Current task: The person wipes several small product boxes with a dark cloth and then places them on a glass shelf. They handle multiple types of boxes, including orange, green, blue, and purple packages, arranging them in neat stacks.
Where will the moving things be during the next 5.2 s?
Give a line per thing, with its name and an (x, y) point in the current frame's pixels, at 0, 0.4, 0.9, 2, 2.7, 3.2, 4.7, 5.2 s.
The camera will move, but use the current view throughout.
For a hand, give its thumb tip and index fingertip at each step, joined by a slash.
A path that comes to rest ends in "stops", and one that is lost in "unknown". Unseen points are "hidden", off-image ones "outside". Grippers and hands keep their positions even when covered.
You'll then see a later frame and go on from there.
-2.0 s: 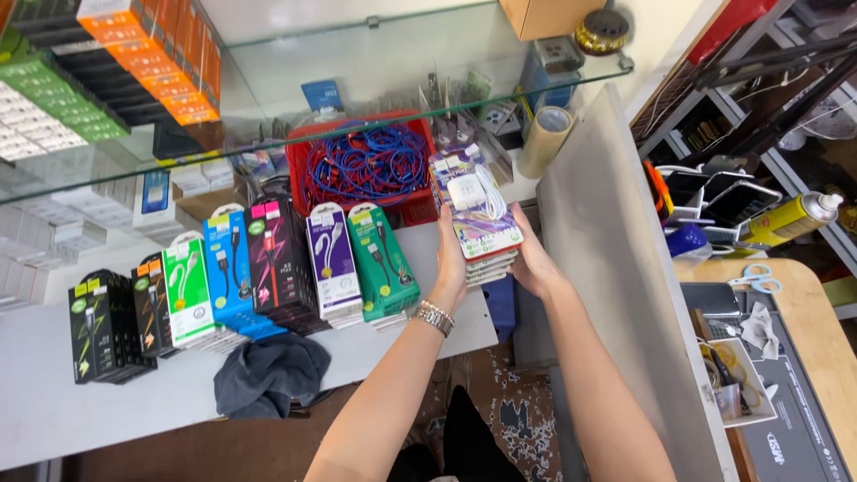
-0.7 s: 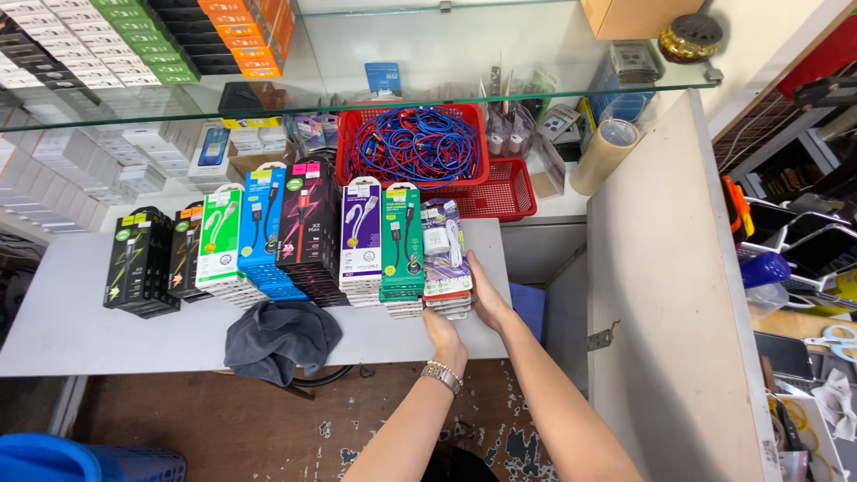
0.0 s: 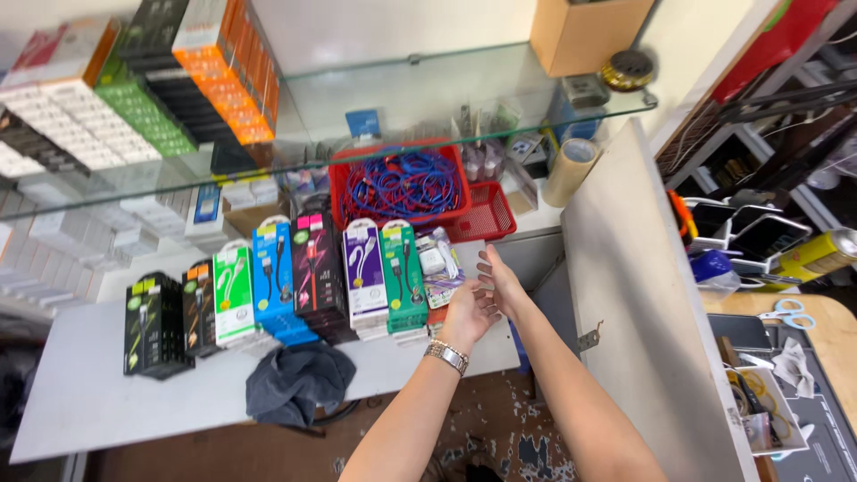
open cardboard box of supplies: (587, 33) (587, 33) (587, 33) (562, 19) (522, 35) (503, 95) (339, 338) (125, 388)
left hand: (479, 281)/(488, 289) (455, 238)/(466, 246) (469, 163)/(477, 160) (545, 35)/(524, 19) (484, 27)/(479, 39) (465, 104)/(457, 106) (280, 408)/(274, 380) (68, 470)/(77, 443)
right hand: (490, 248)/(480, 254) (453, 243)/(448, 245) (481, 153)/(472, 174) (597, 36)/(611, 24) (575, 8)/(567, 39) (553, 87)/(548, 107) (396, 317)/(406, 313) (193, 357)/(219, 351)

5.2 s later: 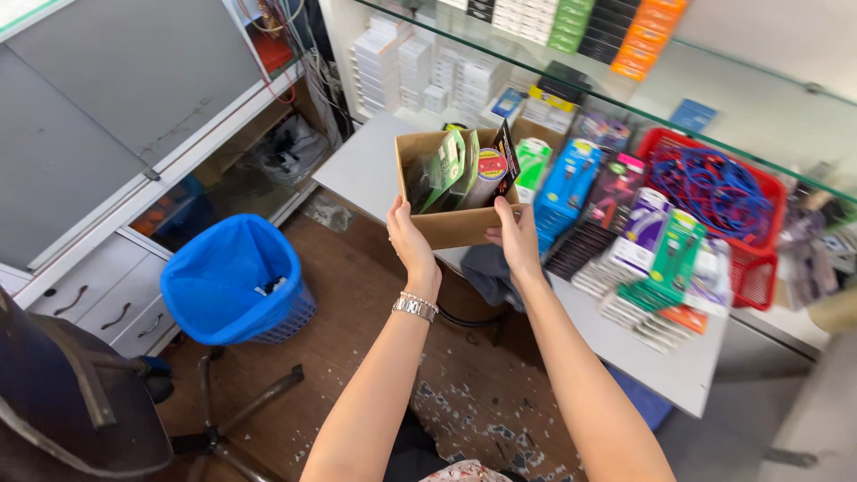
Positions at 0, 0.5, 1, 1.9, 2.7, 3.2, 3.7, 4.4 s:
open cardboard box of supplies: (455, 185) (380, 133) (380, 142) stops
dark gray cloth: (489, 274) (489, 274) (489, 274) (489, 274) (510, 281) (588, 279) (760, 251) (700, 89)
left hand: (403, 205)/(403, 195) (349, 145)/(347, 153) (363, 153)/(362, 162) (519, 157)/(526, 150) (499, 269)/(482, 252) (586, 245)/(592, 246) (715, 190)/(705, 189) (648, 94)/(651, 99)
right hand: (502, 199)/(503, 210) (418, 128)/(417, 141) (412, 125)/(423, 123) (540, 152)/(536, 146) (537, 246)/(536, 241) (586, 255)/(598, 224) (743, 234)/(802, 214) (651, 99)/(687, 59)

